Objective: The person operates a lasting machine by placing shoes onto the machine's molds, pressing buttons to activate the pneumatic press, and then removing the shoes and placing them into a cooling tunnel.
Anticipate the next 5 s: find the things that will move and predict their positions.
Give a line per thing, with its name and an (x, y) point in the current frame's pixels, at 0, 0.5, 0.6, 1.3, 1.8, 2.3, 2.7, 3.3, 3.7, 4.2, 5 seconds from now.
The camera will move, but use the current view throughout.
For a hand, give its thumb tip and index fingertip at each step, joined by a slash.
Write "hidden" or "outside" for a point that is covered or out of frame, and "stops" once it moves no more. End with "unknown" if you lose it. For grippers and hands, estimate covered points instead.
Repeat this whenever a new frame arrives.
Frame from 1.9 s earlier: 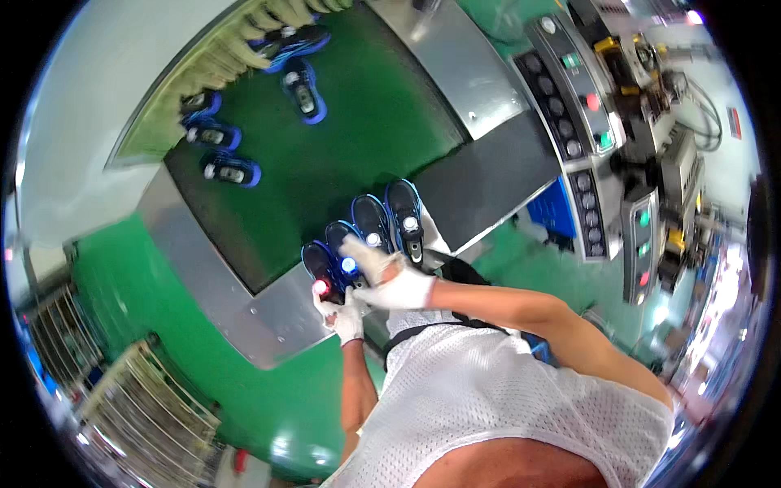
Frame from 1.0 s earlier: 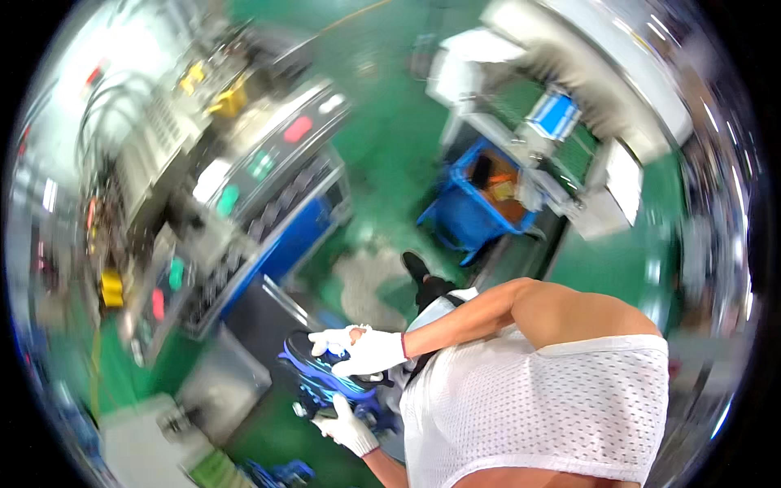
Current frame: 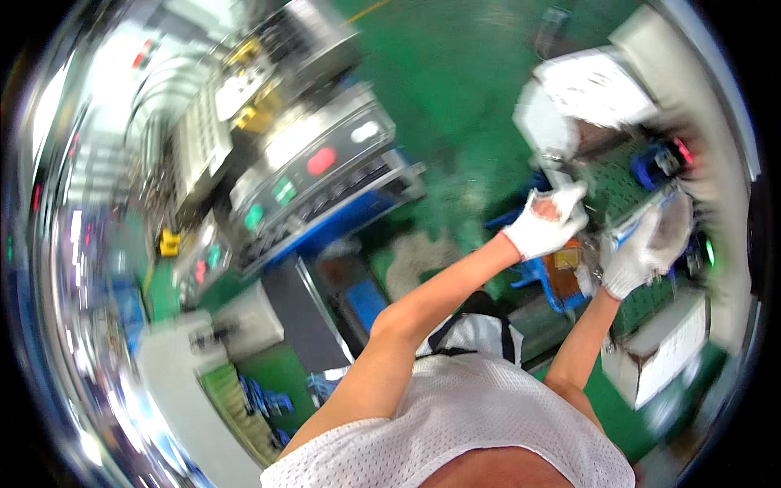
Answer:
black and blue sneaker: (300, 438) (300, 438) (300, 438) (283, 400) (256, 226) (345, 121) (268, 73) (313, 32) hidden hidden hidden
black and blue sneaker: hidden hidden hidden hidden (210, 98) (283, 76) (235, 106) (308, 413) (355, 407) (368, 406) (368, 406)
black and blue sneaker: (281, 388) (281, 388) (281, 388) (281, 388) (281, 388) (281, 388) (281, 388) (281, 388) (281, 388) (287, 389) (242, 317)
left hand: (578, 223)/(575, 191) (308, 422)/(307, 427) (326, 430)/(323, 442) (292, 401)/(288, 401) (219, 210)/(195, 191) (292, 72)/(277, 75) (237, 124)/(225, 116) (312, 418)/(305, 430) (364, 404)/(363, 415) (286, 387)/(280, 389) (214, 328)/(195, 325)
right hand: (652, 205)/(678, 198) (415, 270)/(414, 245) (433, 269)/(437, 249) (304, 362)/(293, 339) (285, 238)/(301, 211) (365, 165)/(386, 136) (289, 74)/(305, 69) (306, 47)/(317, 35) (333, 196)/(299, 175) (348, 258)/(323, 225) (252, 330)/(266, 303)

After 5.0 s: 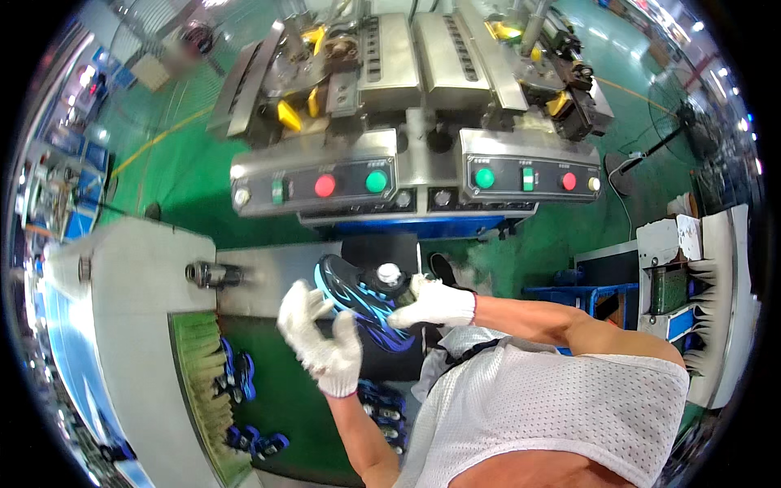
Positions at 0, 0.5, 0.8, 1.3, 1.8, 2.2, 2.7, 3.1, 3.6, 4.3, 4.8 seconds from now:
black and blue sneaker: (386, 433) (386, 433) (386, 433) (386, 433) (386, 433) (386, 433) (386, 433) (386, 433) (386, 433) (367, 428) (336, 451)
black and blue sneaker: (364, 301) (467, 157) (454, 153) (447, 144) (474, 162) (465, 146) (294, 91) (315, 87) (304, 100) hidden hidden
black and blue sneaker: hidden (328, 22) (328, 22) (328, 22) (306, 62) (313, 44) (275, 193) (322, 265) (367, 478) (363, 456) (327, 480)
left hand: (350, 307)/(302, 287) (401, 281)/(378, 268) (374, 268)/(349, 252) (302, 126)/(302, 107) (302, 97)/(299, 79) (301, 70)/(292, 52) (324, 274)/(297, 262) (366, 315)/(339, 314) (390, 477)/outside (401, 435)/(394, 446) (353, 472)/(340, 474)
right hand: (391, 325)/(396, 293) (492, 181)/(458, 170) (476, 172)/(447, 167) (463, 178)/(443, 154) (488, 206)/(477, 190) (478, 184)/(469, 171) (291, 84)/(292, 84) (315, 95)/(319, 96) (330, 161)/(322, 118) (381, 439)/(364, 427) (347, 452)/(331, 438)

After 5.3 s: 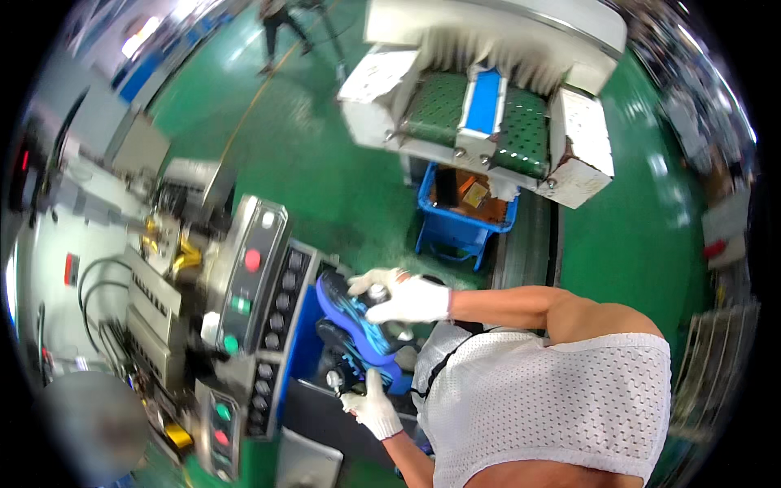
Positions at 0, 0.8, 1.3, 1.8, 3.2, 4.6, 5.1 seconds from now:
black and blue sneaker: hidden hidden hidden hidden hidden (192, 234) (310, 382)
black and blue sneaker: (358, 317) (523, 97) hidden hidden (542, 75) (542, 75) hidden
black and blue sneaker: (354, 360) (454, 86) hidden hidden (470, 65) (470, 65) hidden
black and blue sneaker: outside outside outside outside (353, 465) (235, 199) (191, 210)
left hand: (374, 369)/(343, 368) (461, 123)/(439, 106) outside (433, 437)/(434, 455) (352, 473)/(353, 476) (188, 241)/(181, 245) (321, 391)/(314, 405)
right hand: (377, 312)/(360, 288) (504, 74)/(521, 60) (359, 323)/(343, 314) (425, 438)/(407, 439) (343, 409)/(341, 391) (264, 219)/(260, 206) (207, 216)/(215, 207)

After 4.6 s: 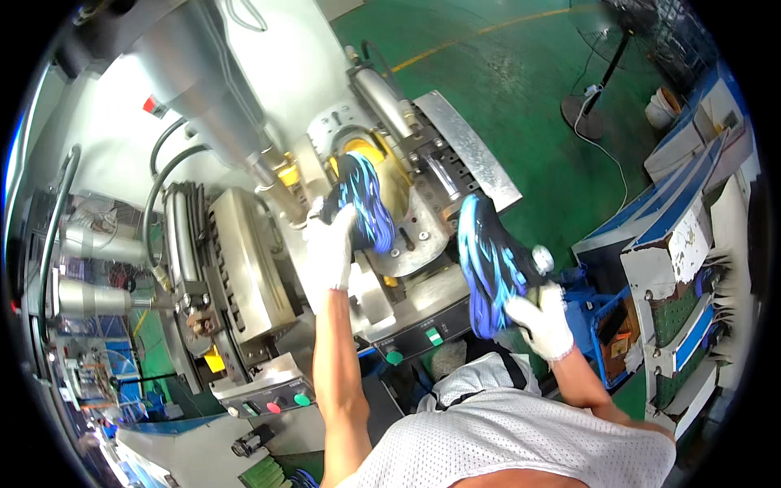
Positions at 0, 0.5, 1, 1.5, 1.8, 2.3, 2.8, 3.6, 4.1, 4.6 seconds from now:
black and blue sneaker: (362, 204) (392, 442) outside outside stops
black and blue sneaker: hidden hidden hidden hidden hidden hidden (196, 369) (208, 275) (202, 397) (323, 461)
black and blue sneaker: (494, 266) (373, 156) hidden hidden hidden hidden hidden (339, 155) hidden hidden
black and blue sneaker: (315, 484) (315, 484) (315, 484) (315, 484) (315, 484) (342, 476) (334, 472) (381, 366) (204, 365) (225, 278)
left hand: (352, 212)/(332, 200) (400, 453)/(378, 449) outside outside outside (345, 476)/(335, 477) (313, 480)/(290, 468) (225, 284)/(212, 277) (229, 398)/(208, 393) (365, 450)/(353, 454)
right hand: (504, 313)/(510, 293) (378, 162)/(392, 155) (382, 315)/(362, 292) (442, 362)/(416, 333) (458, 385)/(435, 362) (396, 454)/(394, 429) (356, 463)/(359, 460) (404, 399)/(394, 350) (240, 350)/(244, 336) (236, 259)/(241, 248)

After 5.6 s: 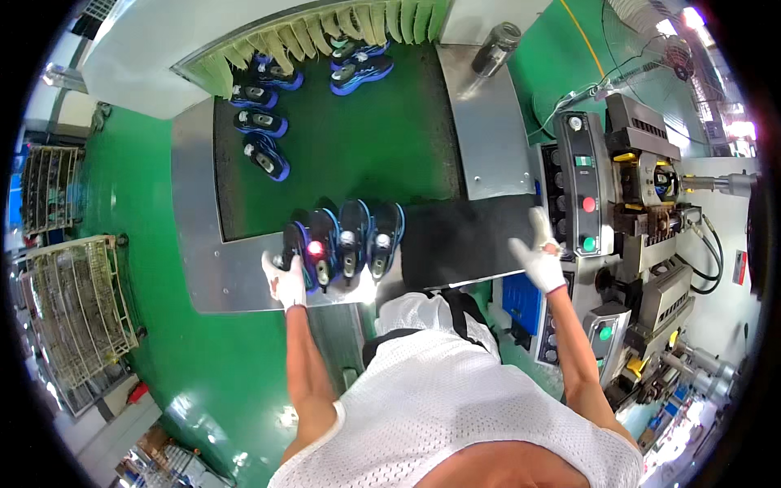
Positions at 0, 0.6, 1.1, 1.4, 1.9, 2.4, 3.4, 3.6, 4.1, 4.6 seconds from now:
black and blue sneaker: (322, 246) (317, 241) (421, 279) (484, 453) outside outside stops
black and blue sneaker: (297, 254) (290, 264) (395, 240) (501, 435) outside outside stops
black and blue sneaker: (266, 157) (266, 157) (266, 157) (266, 157) (266, 157) (266, 157) (268, 178) (331, 165) (566, 298) (582, 409)
left hand: (293, 263)/(261, 257) (289, 268)/(276, 274) (394, 264)/(370, 234) (487, 429)/(504, 413) outside (421, 243)/(420, 221) (258, 166)/(252, 162) (324, 167)/(314, 155) (608, 329)/(635, 332) (640, 341)/(648, 317)
right hand: (513, 243)/(533, 209) (309, 258)/(311, 236) (430, 306)/(453, 285) (472, 465)/(480, 468) outside (481, 402)/(499, 397) (480, 321)/(497, 310) (446, 278)/(464, 254) (557, 328)/(555, 321) (575, 420)/(575, 412)

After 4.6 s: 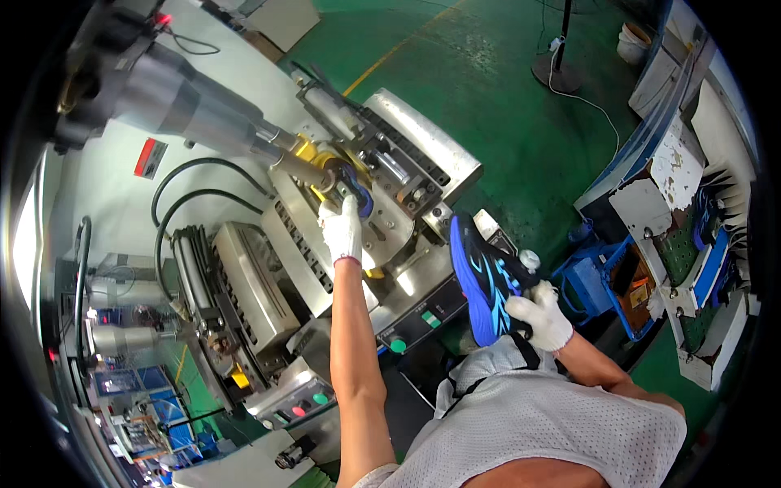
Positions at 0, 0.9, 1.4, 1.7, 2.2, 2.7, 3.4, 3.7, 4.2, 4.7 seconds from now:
black and blue sneaker: (441, 475) (441, 475) (441, 475) (442, 472) (443, 467) (411, 455) (709, 334) (723, 297) (714, 308) (714, 308)
black and blue sneaker: (704, 210) (704, 210) (704, 210) (704, 210) (704, 210) (704, 210) (704, 210) (704, 210) (692, 184) hidden
black and blue sneaker: (350, 189) (366, 380) (399, 463) outside outside (391, 471) (709, 298) (715, 252) (722, 233) (700, 259)
black and blue sneaker: (491, 278) (341, 181) (328, 180) hidden hidden hidden hidden hidden hidden hidden
left hand: (351, 195)/(324, 200) (394, 406)/(366, 390) (426, 454)/(421, 458) (416, 484)/(410, 486) outside (411, 466)/(390, 466) (671, 298)/(670, 261) (684, 259)/(680, 225) (691, 255)/(690, 225) (598, 316)/(595, 310)
right hand: (508, 310)/(501, 289) (335, 182)/(344, 173) (337, 202)/(335, 169) (411, 320)/(382, 306) (460, 471)/(438, 469) (423, 458)/(412, 434) (703, 339)/(716, 330) (722, 283)/(736, 280) (701, 155)/(700, 156) (627, 271)/(625, 247)

